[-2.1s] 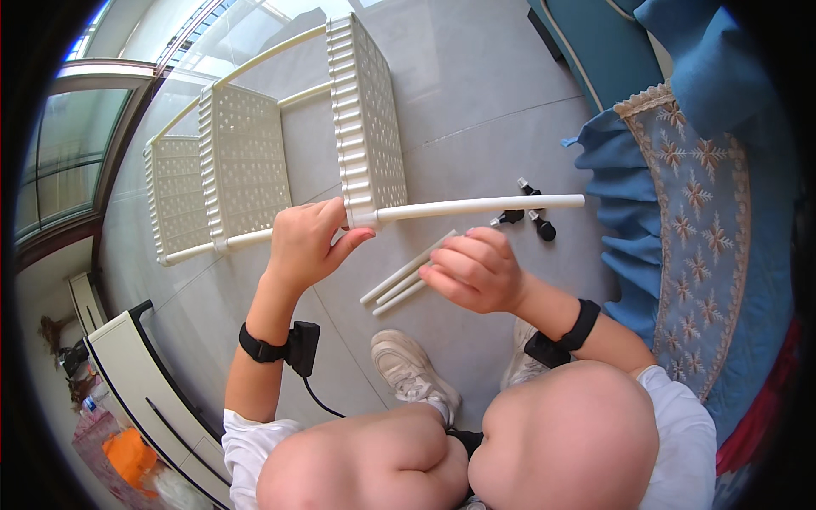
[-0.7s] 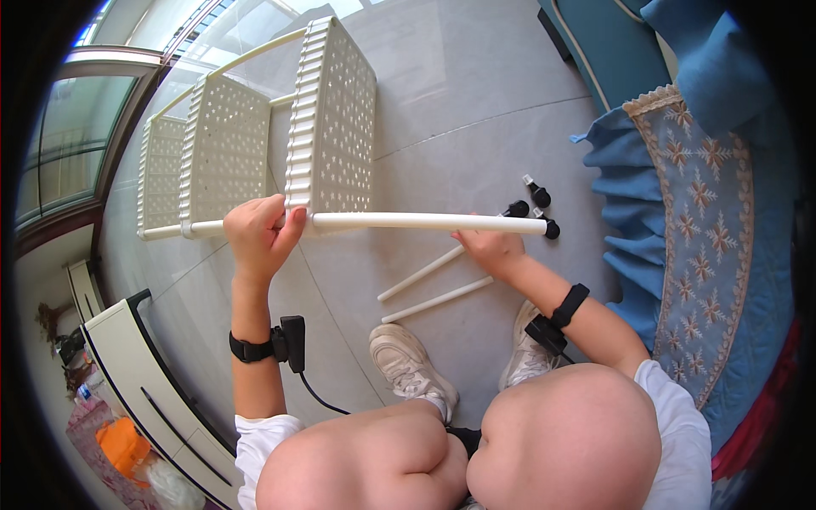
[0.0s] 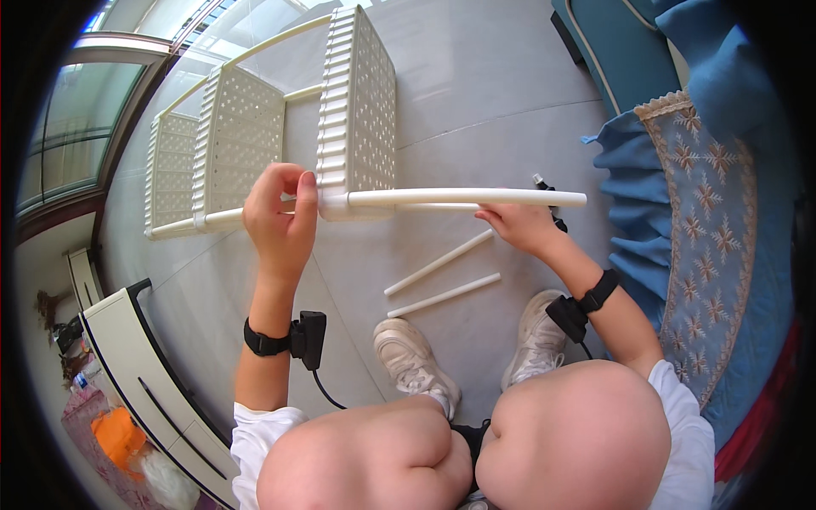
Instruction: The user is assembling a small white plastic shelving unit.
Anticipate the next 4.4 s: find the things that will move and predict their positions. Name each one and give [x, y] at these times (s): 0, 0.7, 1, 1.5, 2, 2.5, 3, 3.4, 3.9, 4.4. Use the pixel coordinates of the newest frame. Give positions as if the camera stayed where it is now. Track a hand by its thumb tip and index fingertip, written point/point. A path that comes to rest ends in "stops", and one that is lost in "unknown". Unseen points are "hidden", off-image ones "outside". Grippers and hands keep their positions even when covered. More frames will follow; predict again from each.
white plastic shelving unit: [274, 147] [259, 151] [259, 143] [257, 143] [244, 149] [243, 133] [245, 139] [248, 139] [278, 114] [295, 112]
white plastic rod: [465, 207] [475, 210] [483, 186] [473, 181] [458, 168] [454, 130] [456, 110] [455, 44] outside outside
white plastic rod: [440, 263] [440, 263] [440, 263] [440, 263] [440, 263] [437, 265] [450, 240] [473, 205] [472, 196] [495, 188]
left hand: [314, 180]/[292, 201] [375, 238]/[350, 218] [374, 223]/[341, 198] [361, 219]/[327, 198] [339, 213]/[306, 200] [307, 169]/[268, 160] [365, 193]/[351, 174] [377, 180]/[369, 181] [374, 153]/[350, 176] [384, 144]/[354, 172]
right hand: [477, 212]/[483, 207] [503, 214]/[507, 201] [514, 193]/[523, 176] [505, 192]/[509, 180] [477, 182]/[483, 160] [452, 263]/[446, 257] [464, 245]/[464, 239] [485, 209]/[482, 194] [480, 203]/[473, 182] [498, 194]/[488, 173]

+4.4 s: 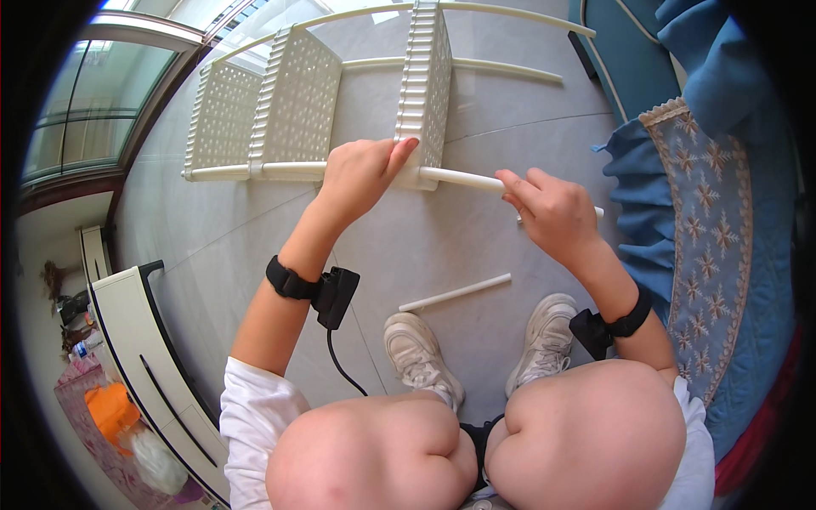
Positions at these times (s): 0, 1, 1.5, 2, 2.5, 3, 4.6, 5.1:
white plastic shelving unit: [331, 105] [328, 105] [320, 109] [324, 91] [321, 103] [293, 110] [228, 132] [223, 165]
white plastic rod: [523, 13] [517, 10] [518, 15] [524, 20] [522, 43] [474, 14] [402, 55] [395, 135]
white plastic rod: [510, 187] [506, 184] [517, 170] [601, 26] [617, 24] outside outside [349, 67]
white plastic rod: [455, 293] [452, 294] [495, 228] [505, 197] [534, 186] [469, 174] [369, 164] [309, 251]
left hand: [412, 139]/[382, 164] [402, 215]/[391, 191] [404, 200]/[401, 190] [403, 150]/[384, 162] [412, 159]/[396, 174] [335, 161]/[324, 176] [310, 160]/[274, 150] [249, 178]/[232, 174]
right hand: [513, 191]/[504, 171] [462, 292]/[455, 282] [505, 237]/[500, 224] [522, 209]/[516, 183] [550, 196]/[539, 171] [462, 186]/[451, 170] outside unknown

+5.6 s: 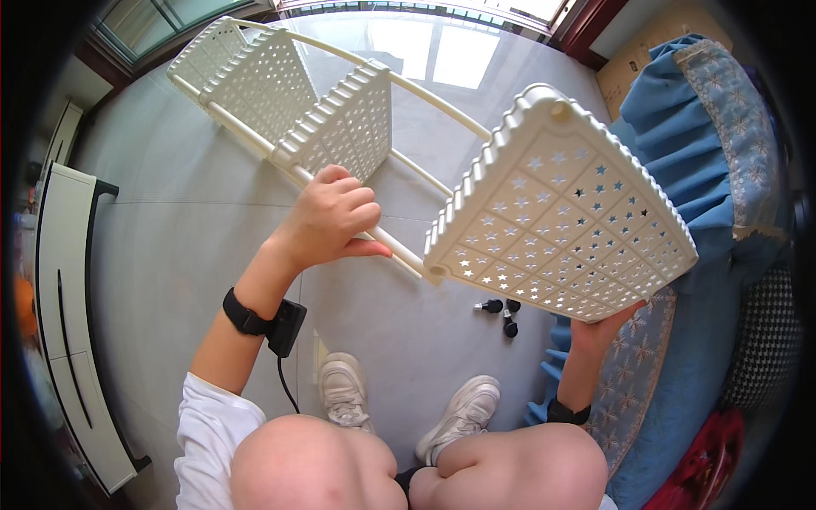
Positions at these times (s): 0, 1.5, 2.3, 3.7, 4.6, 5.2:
white plastic shelving unit: [293, 108] [304, 104] [314, 120] [318, 149] [358, 134] [371, 97]
white plastic rod: [423, 173] hidden [442, 189] [386, 176] [417, 193] [384, 174]
white plastic rod: [444, 105] [436, 100] [453, 99] [430, 111] [484, 109] [503, 113]
white plastic rod: [370, 229] [366, 225] [378, 228] [361, 208] [439, 171] [489, 153]
white perforated plastic tray: [561, 217] [506, 247] [488, 233] [454, 217] [469, 242] [454, 255]
left hand: [392, 254]/[357, 222] [491, 159]/[496, 143] [498, 137]/[498, 132] [428, 266]/[414, 255] [392, 231]/[395, 237] [340, 185]/[336, 213]
right hand: [642, 299]/[623, 265] [558, 170]/[538, 161] [536, 144]/[516, 140] [444, 279]/[454, 235] [506, 254]/[514, 216] [506, 286]/[537, 244]

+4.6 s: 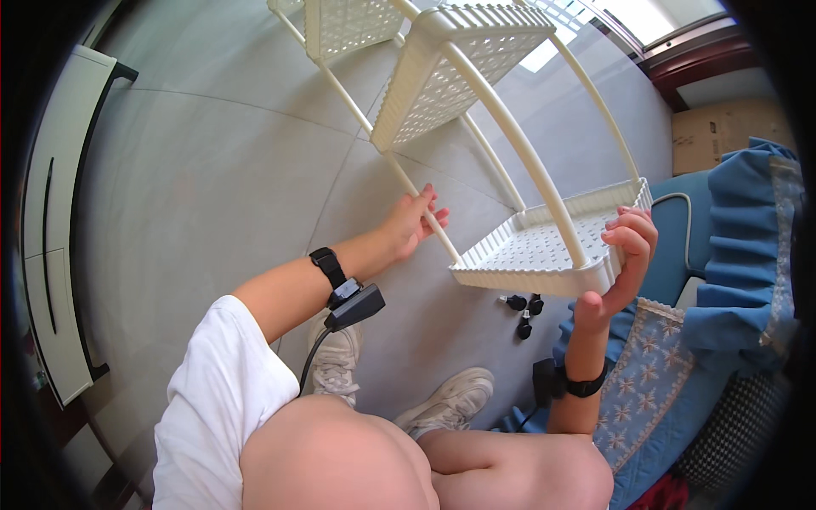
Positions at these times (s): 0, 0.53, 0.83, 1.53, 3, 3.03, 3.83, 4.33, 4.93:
white plastic shelving unit: [446, 70] [486, 36] [530, 46] [589, 118] [589, 131] [590, 131] [603, 144] [601, 155] [609, 150]
white plastic rod: [492, 161] [470, 127] [444, 92] [466, 112] [472, 102] [472, 102] [482, 90] [484, 92] [480, 100]
white plastic rod: [599, 105] [626, 122] [605, 150] hidden hidden hidden hidden hidden hidden
white plastic rod: [525, 147] [596, 154] [624, 212] [621, 238] [609, 243] [609, 242] [611, 244] [608, 247] [605, 251]
white perforated plastic tray: [555, 245] [522, 247] [491, 209] [511, 199] [504, 188] stops
left hand: [438, 188]/[438, 196] [401, 120]/[386, 150] [410, 88]/[393, 124] [489, 198]/[464, 223] [455, 218]/[441, 206] [456, 218]/[443, 205] [455, 221]/[441, 211] [449, 223]/[438, 209] [448, 222]/[448, 212]
right hand: [598, 278]/[606, 234] [570, 302]/[610, 269] [533, 274]/[557, 268] [557, 246]/[571, 234] [573, 235]/[569, 230] [574, 234]/[570, 229] [570, 231]/[568, 226] [565, 232]/[565, 230] [567, 236]/[567, 238]

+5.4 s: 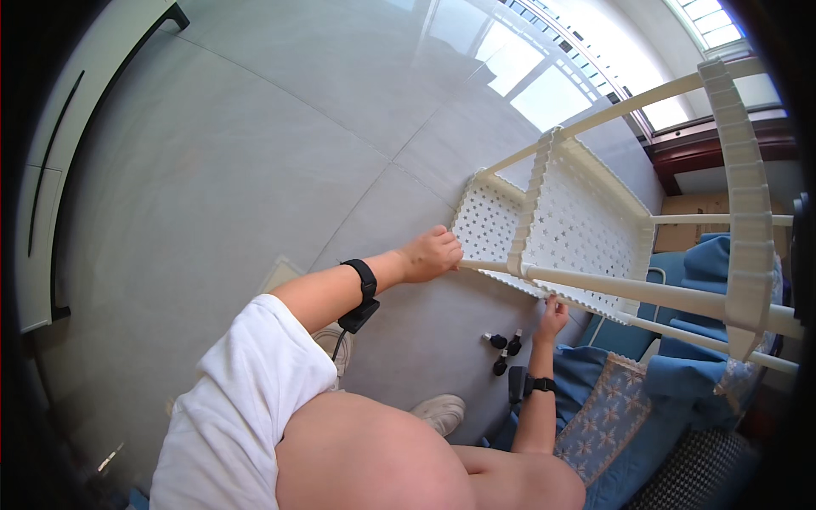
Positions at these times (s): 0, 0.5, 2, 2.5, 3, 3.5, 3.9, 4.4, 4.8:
white plastic shelving unit: [612, 223] [612, 230] [609, 227] [620, 257] [626, 257] [627, 245] [617, 237] [623, 239] [610, 225]
white plastic rod: [513, 158] [511, 154] [515, 154] [508, 200] [516, 241] [526, 250] [528, 256] [529, 255] [523, 272]
white plastic rod: hidden hidden hidden hidden [590, 165] [583, 155] [579, 153] [581, 152] [549, 140]
white perforated plastic tray: [507, 236] [507, 236] [509, 235] [516, 247] [526, 243] [535, 234] [536, 231] [537, 232] [522, 220]
left hand: [454, 264]/[453, 255] [454, 262]/[455, 252] [466, 260]/[462, 251] [490, 304]/[482, 295] [470, 248]/[482, 235] [491, 249]/[496, 241] [508, 257]/[506, 248] [507, 256]/[505, 249] [533, 284]/[536, 271]
right hand: [553, 291]/[551, 289] [553, 291]/[550, 288] [557, 291]/[560, 288] [540, 311]/[544, 289] [567, 303]/[554, 323] [579, 294]/[570, 315] [577, 298]/[568, 318] [582, 295]/[567, 305] [601, 301]/[612, 294]

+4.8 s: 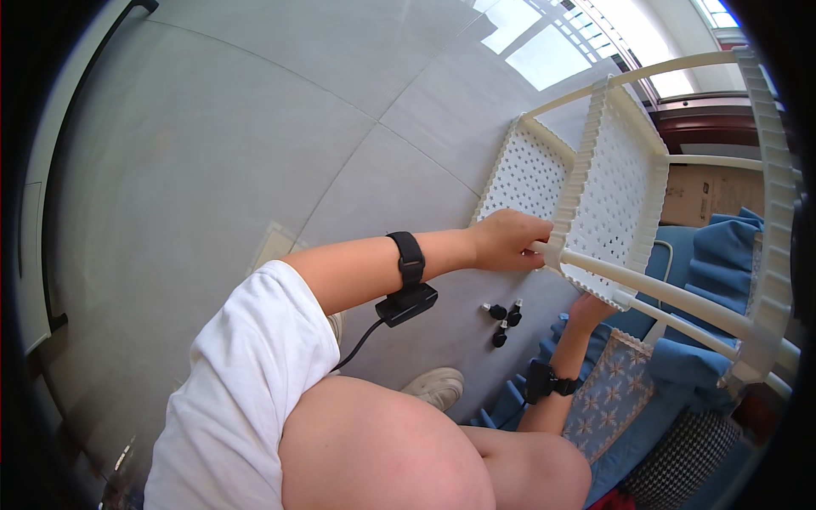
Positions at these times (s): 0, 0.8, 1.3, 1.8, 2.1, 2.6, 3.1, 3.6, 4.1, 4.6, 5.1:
white plastic shelving unit: [625, 198] [626, 181] [617, 198] [608, 193] [609, 191] [626, 151] [571, 145] [569, 150] [571, 152] [576, 157] [590, 149]
white plastic rod: [529, 242] [556, 269] [572, 284] [572, 275] [574, 277] [624, 271] [608, 241] [608, 240] [609, 238] [612, 240] [629, 227]
white plastic rod: [561, 101] [530, 96] [503, 136] [505, 140] [490, 140] [508, 149] [483, 136] [483, 133] [485, 131] [492, 130] [519, 125]
white plastic rod: hidden hidden hidden hidden hidden [602, 207] [543, 186] [476, 167] [486, 161] [491, 169] hidden
white perforated plastic tray: [529, 185] [531, 185] [527, 197] [529, 199] [530, 200] [525, 223] [513, 259] [510, 263] [508, 262] [515, 265] [540, 246]
left hand: [541, 257]/[545, 244] [559, 279]/[560, 264] [487, 129]/[493, 100] [519, 140]/[506, 146] [501, 144]/[489, 147] [511, 171]/[491, 185] [497, 136]/[487, 154] [494, 135]/[486, 155] [497, 136]/[487, 153] [494, 133]/[488, 151] [527, 124]/[521, 139]
right hand: [611, 277]/[621, 269] [613, 284]/[619, 274] [611, 303]/[589, 276] [608, 279]/[584, 288] [611, 281]/[581, 285] [660, 261]/[632, 255] [622, 194]/[610, 190] [587, 239]/[602, 219] [590, 239]/[603, 218] [601, 276]/[603, 267] [485, 311]/[494, 298]

